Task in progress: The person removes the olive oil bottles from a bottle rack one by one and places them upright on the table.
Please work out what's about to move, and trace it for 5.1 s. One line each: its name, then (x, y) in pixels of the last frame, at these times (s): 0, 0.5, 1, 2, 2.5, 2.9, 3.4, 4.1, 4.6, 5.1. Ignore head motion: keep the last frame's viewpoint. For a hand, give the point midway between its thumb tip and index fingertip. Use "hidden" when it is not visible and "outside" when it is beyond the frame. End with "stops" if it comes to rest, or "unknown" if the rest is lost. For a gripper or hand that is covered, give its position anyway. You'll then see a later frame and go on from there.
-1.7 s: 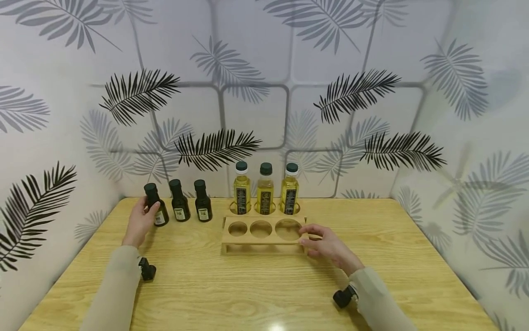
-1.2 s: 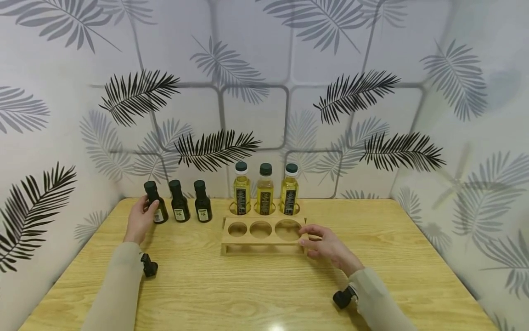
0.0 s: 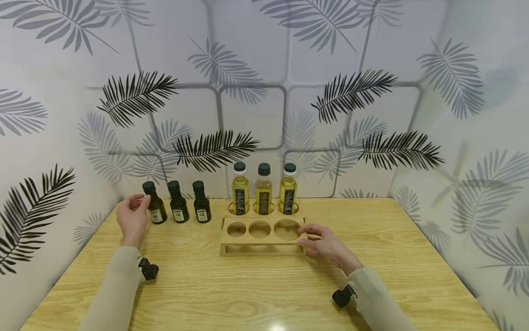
yellow olive oil bottle with white collar: (241, 190) (241, 190) (241, 190) (241, 190) (241, 190) (241, 190) (240, 191) (239, 187) (230, 183) (219, 187)
left hand: (158, 193) (175, 191) (195, 184) (234, 182) (242, 184) (243, 184) (243, 184) (240, 181) (234, 176) (222, 179)

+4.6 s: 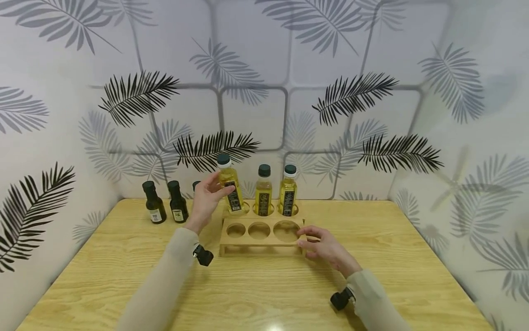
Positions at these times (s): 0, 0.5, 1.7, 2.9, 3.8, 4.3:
yellow olive oil bottle with white collar: (231, 184) (219, 187) (199, 202) (192, 209) stops
left hand: (234, 177) (222, 179) (201, 193) (197, 200) stops

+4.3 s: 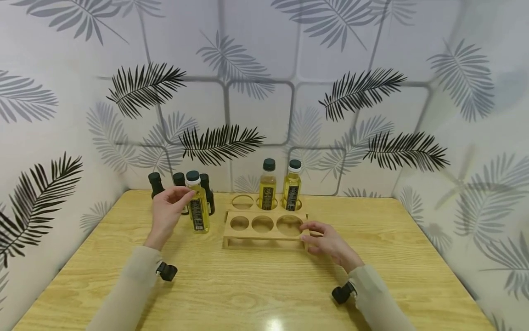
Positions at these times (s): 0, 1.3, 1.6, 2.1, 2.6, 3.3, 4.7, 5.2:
left hand: (200, 189) (236, 191) (244, 191) (251, 187) (256, 184) (266, 183) (269, 176) (266, 171)

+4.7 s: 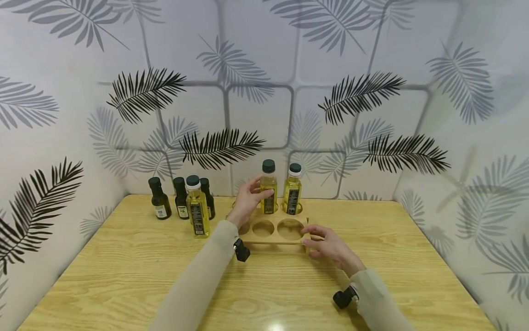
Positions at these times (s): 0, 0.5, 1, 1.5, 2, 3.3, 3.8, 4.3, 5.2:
golden olive oil bottle with green cap: (269, 188) (265, 182) (257, 184) (250, 194) (239, 195) (210, 207) (197, 212) (182, 214) (170, 209)
left hand: (269, 180) (266, 174) (260, 175) (253, 184) (241, 184) (216, 197) (203, 201) (187, 203) (175, 200)

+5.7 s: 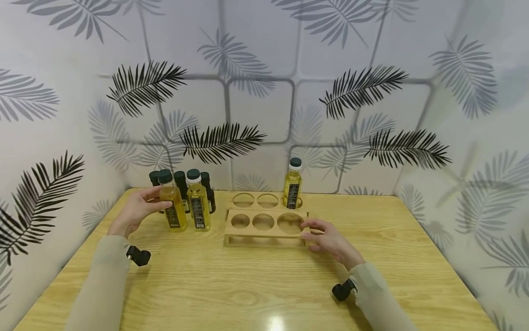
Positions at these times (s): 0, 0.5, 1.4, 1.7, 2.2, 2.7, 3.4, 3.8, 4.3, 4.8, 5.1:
left hand: (177, 191) (178, 191) (172, 184) (168, 183) (169, 180) (189, 178) (224, 178) (238, 179) (248, 183) (262, 186) (271, 186)

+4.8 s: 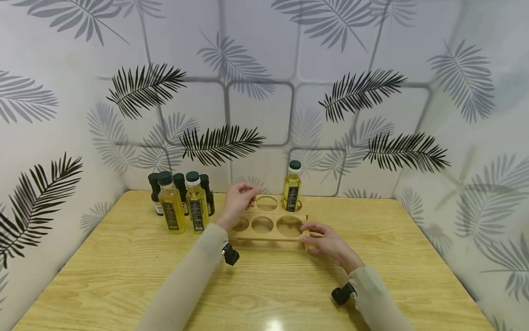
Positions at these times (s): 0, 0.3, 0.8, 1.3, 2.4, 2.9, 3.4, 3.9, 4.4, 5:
yellow olive oil bottle with white collar: (292, 187) (292, 187) (292, 187) (292, 187) (293, 188) (290, 187) (283, 182) (275, 184) (263, 185) (246, 194)
left hand: (261, 188) (271, 189) (282, 185) (286, 185) (292, 182) (288, 178) (281, 173) (274, 174) (262, 175) (249, 184)

